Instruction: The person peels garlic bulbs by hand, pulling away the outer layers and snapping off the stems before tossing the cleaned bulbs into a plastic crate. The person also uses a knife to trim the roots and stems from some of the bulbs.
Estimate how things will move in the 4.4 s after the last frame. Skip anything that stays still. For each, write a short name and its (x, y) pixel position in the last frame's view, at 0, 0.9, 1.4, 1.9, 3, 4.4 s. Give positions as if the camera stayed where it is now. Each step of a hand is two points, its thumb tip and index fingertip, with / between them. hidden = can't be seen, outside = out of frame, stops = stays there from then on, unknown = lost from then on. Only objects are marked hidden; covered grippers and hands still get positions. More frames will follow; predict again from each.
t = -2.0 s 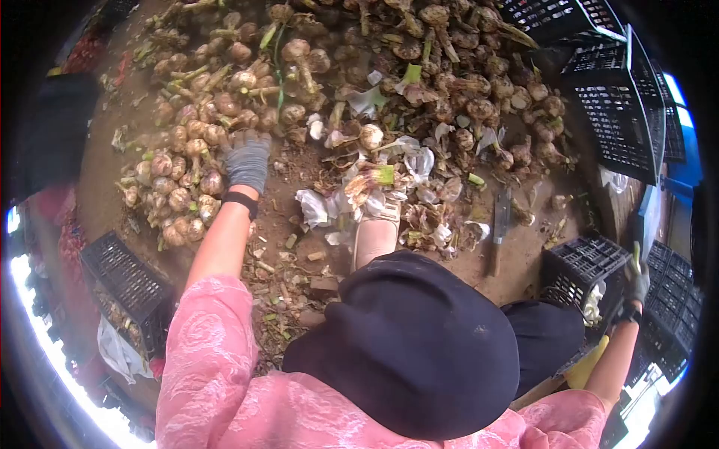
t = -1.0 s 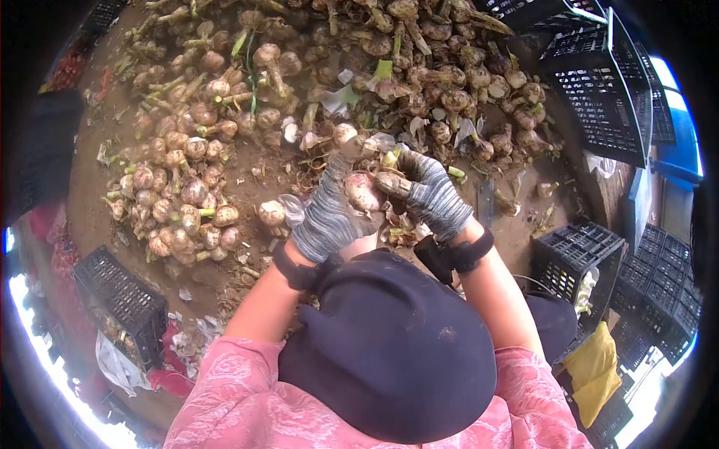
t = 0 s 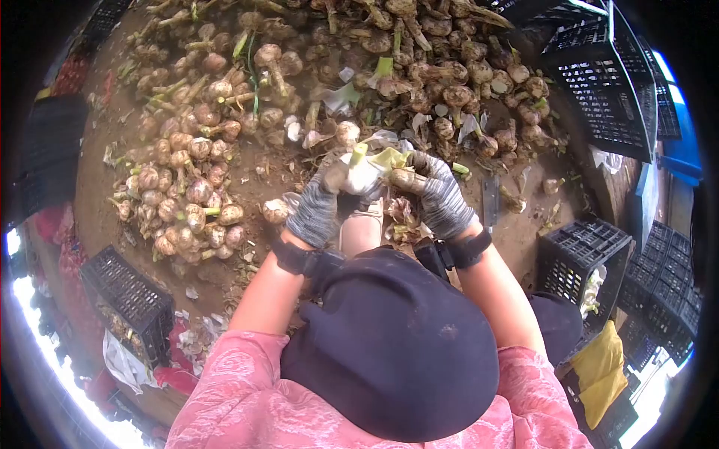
garlic bulb with green stem: (359, 176) (342, 181) (339, 189) (329, 185) hidden hidden
garlic bulb with green stem: (274, 211) (274, 211) (274, 211) (274, 211) (361, 183) (351, 186)
left hand: (343, 163)/(364, 152) (353, 195)/(371, 172) (325, 194)/(348, 166) (313, 163)/(335, 140) (377, 211)/(356, 150) (337, 189)/(355, 163)
right hand: (398, 171)/(387, 161) (423, 155)/(402, 147) (401, 182)/(396, 168) (398, 218)/(394, 162) (383, 157)/(381, 160) (408, 172)/(390, 168)

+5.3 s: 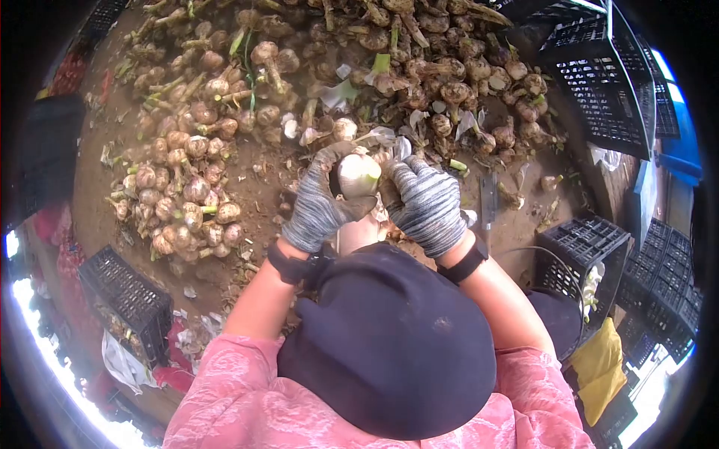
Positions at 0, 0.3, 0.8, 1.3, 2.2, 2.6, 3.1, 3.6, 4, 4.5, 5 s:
garlic bulb with green stem: (358, 175) (361, 174) (357, 184) (355, 187) (348, 184) (352, 184) (348, 189) (334, 187) (309, 181) (572, 179) hidden
left hand: (375, 202)/(351, 148) (368, 196)/(355, 147) (364, 207)/(367, 166) (364, 213)/(363, 160) (338, 206)/(349, 154) (345, 206)/(355, 152) (342, 197)/(357, 165) (314, 194)/(344, 159) (283, 154)/(329, 148) (189, 188)/(158, 184) (168, 224)/(163, 230)
right hand: (388, 182)/(390, 171) (407, 171)/(406, 149) (397, 169)/(395, 160) (373, 191)/(368, 160) (394, 167)/(398, 158) (373, 190)/(375, 177) (372, 190)/(376, 188) (391, 168)/(392, 164) (410, 201)/(399, 178) (574, 190)/(576, 162) (618, 236)/(622, 227)

